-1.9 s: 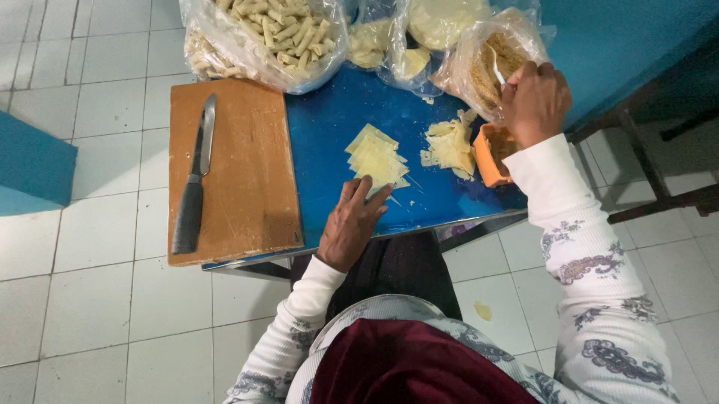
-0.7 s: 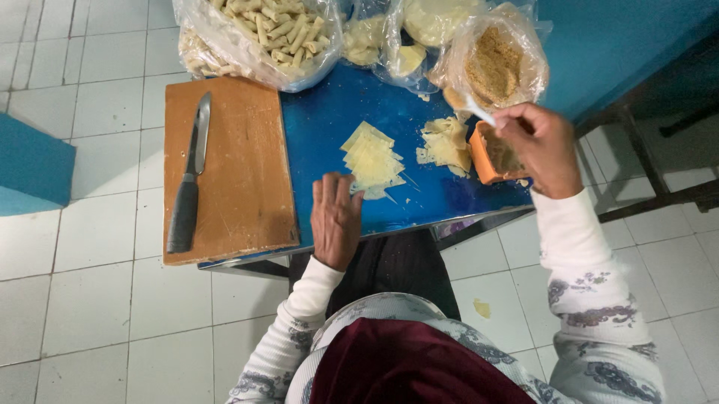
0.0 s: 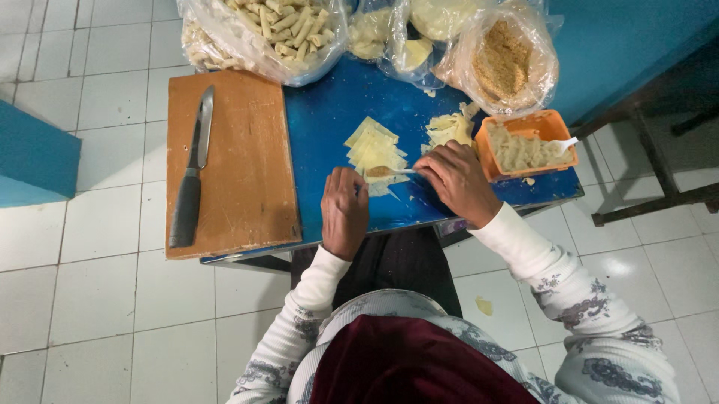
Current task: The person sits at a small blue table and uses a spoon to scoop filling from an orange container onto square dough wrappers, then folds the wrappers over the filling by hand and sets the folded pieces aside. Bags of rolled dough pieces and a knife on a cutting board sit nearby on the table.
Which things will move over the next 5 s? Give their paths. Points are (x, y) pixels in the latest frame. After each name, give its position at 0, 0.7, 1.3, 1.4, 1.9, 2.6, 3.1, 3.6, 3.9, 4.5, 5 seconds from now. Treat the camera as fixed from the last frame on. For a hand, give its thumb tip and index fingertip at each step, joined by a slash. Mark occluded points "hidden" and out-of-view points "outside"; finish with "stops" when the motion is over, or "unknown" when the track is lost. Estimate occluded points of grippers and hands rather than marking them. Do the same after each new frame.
white plastic spoon: (394, 172) (398, 167) (507, 85) (517, 77) (506, 83) stops
left hand: (361, 186)/(358, 186) (365, 184)/(360, 173) (378, 196)/(366, 173) (380, 200)/(368, 172) (373, 190)/(369, 170) (371, 186)/(372, 176) (373, 180)/(375, 176) (371, 171)/(371, 170) (376, 180)/(372, 174) (372, 167)/(370, 165) (367, 178)/(372, 167)
right hand: (420, 171)/(420, 167) (422, 165)/(423, 163) (537, 106)/(535, 104) (537, 92)/(538, 92) (411, 186)/(411, 173) (399, 177)/(395, 162) (383, 191)/(379, 155) (384, 172)/(383, 166) stops

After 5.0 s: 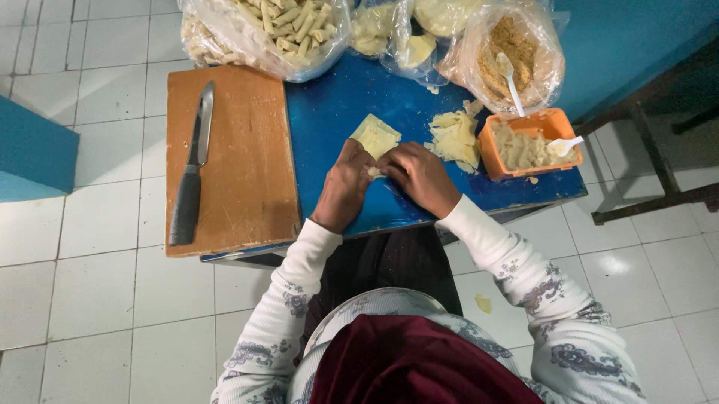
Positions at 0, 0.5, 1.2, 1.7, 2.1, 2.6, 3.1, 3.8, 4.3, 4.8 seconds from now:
white plastic spoon: (510, 81) (510, 81) (510, 81) (510, 81) (510, 81) (510, 81) (512, 78) (525, 90) (494, 96) (398, 160)
square dough wrapper: (375, 172) (376, 173) (379, 164) (380, 144) (380, 96) hidden hidden hidden hidden hidden
left hand: (368, 175)/(373, 165) (373, 165)/(370, 165) (371, 180)/(371, 161) (381, 194)/(384, 166) (383, 192)/(384, 165) (386, 195)/(390, 171) (385, 196)/(388, 170) (384, 196)/(386, 172) (366, 180)/(348, 162) (365, 175)/(352, 166)
right hand: (385, 169)/(385, 163) (383, 170)/(384, 161) (393, 162)/(378, 137) (376, 149)/(367, 122) (379, 90)/(374, 60) (509, 52)/(522, 38) (526, 100)/(533, 89) (544, 100)/(546, 93) (524, 107)/(514, 95) (424, 160)/(419, 156)

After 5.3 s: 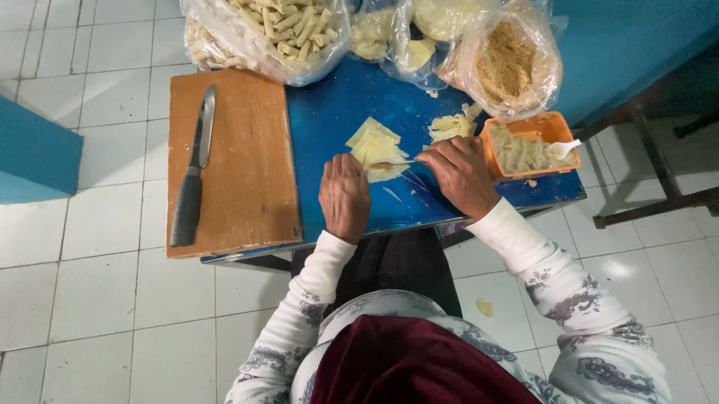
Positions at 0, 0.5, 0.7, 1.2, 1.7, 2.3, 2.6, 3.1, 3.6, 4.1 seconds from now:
white plastic spoon: (397, 164) (444, 123) (516, 79) (513, 91) stops
left hand: (364, 173)/(357, 171) (365, 166)/(363, 163) (368, 163)/(368, 156) (380, 181)/(372, 159) (382, 186)/(374, 159) (376, 167)/(375, 162) (374, 153)/(374, 155) (374, 161)/(374, 157) (373, 153)/(372, 152) (364, 173)/(365, 153)
right hand: (424, 162)/(419, 158) (475, 135)/(475, 134) (536, 94)/(533, 92) (408, 169)/(410, 161) (400, 168)/(398, 156) (391, 158)/(396, 155) (388, 158)/(384, 154) (384, 164)/(387, 153) (387, 162)/(384, 152) (391, 169)/(378, 153)

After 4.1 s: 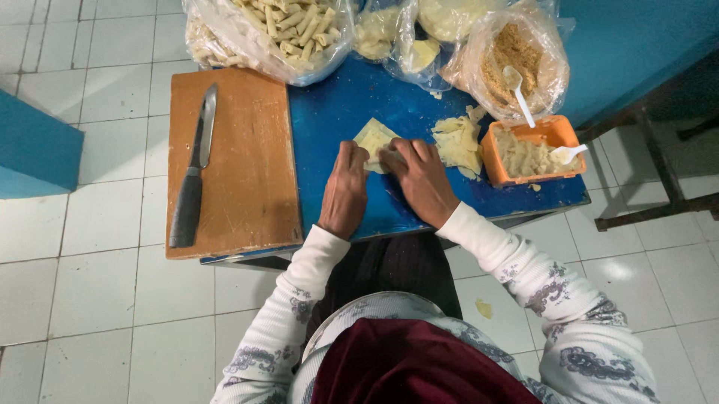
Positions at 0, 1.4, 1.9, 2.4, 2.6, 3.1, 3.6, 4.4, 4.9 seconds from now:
white plastic spoon: (518, 93) (518, 93) (517, 93) (529, 93) (537, 83) (525, 96) (413, 137) (398, 158) (515, 93)
left hand: (366, 173)/(367, 154) (391, 190)/(390, 163) (388, 192)/(387, 165) (387, 194)/(386, 167) (385, 193)/(385, 167) (381, 191)/(382, 169) (367, 174)/(352, 165) (363, 167)/(354, 157) (362, 165)/(360, 154)
right hand: (394, 170)/(380, 153) outside (522, 113)/(537, 101) (546, 106)/(544, 103) (556, 106)/(551, 99) (547, 108)/(543, 99) (443, 146)/(434, 142) (427, 160)/(420, 154) (535, 123)/(532, 118)

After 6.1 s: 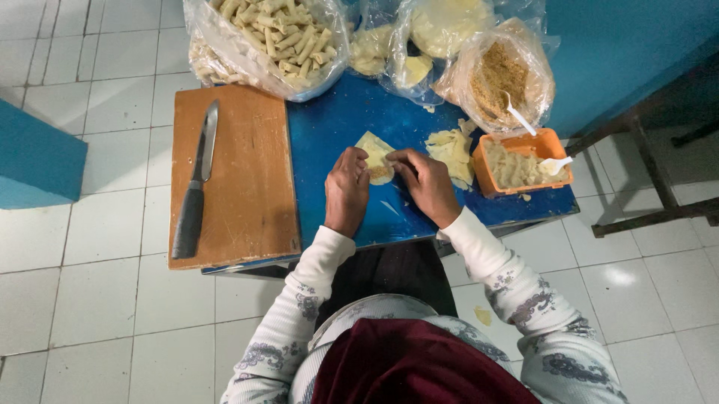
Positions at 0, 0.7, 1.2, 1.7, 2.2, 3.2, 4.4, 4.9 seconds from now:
square dough wrapper: (377, 167) (379, 168) (374, 170) (376, 169) (373, 167) (379, 150) hidden hidden
left hand: (367, 170)/(364, 157) (378, 178)/(374, 165) (369, 161)/(374, 159) (372, 162)/(369, 158) (369, 157)/(369, 153) (364, 177)/(369, 156) (367, 162)/(356, 148) (359, 151)/(346, 138)
right hand: (396, 164)/(393, 154) (390, 163)/(392, 161) (383, 171)/(383, 162) (377, 164)/(380, 157) (377, 163)/(378, 156) (386, 146)/(365, 127) (437, 11)/(426, 7) (517, 114)/(524, 105)

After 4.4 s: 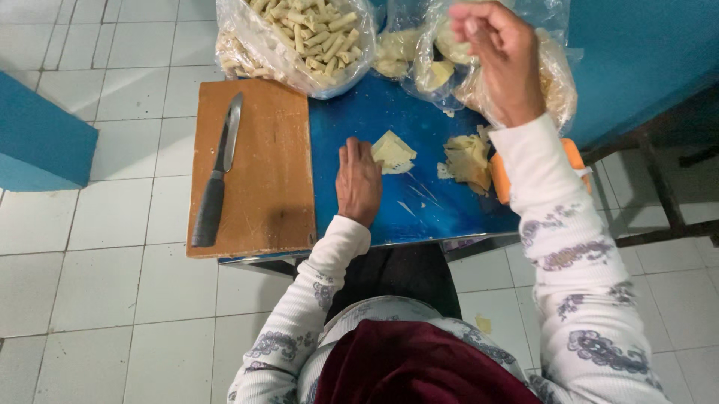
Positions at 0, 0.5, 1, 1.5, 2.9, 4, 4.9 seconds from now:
white plastic spoon: hidden (528, 116) (526, 113) (533, 106) (405, 187) (523, 115) (523, 115)
square dough wrapper: (392, 153) (392, 153) (392, 153) (397, 154) (392, 179) (391, 181) (387, 177)
left hand: (381, 163)/(372, 148) (374, 152)/(362, 139) (375, 149)/(368, 138) (381, 145)/(375, 143) (378, 186)/(372, 165) (383, 203)/(379, 178) (384, 191)/(381, 184)
right hand: (465, 17)/(454, 13) (533, 124)/(540, 115) (531, 118)/(532, 113) (545, 116)/(541, 107) (437, 202)/(424, 191) (416, 190)/(411, 179) (394, 179)/(397, 178)

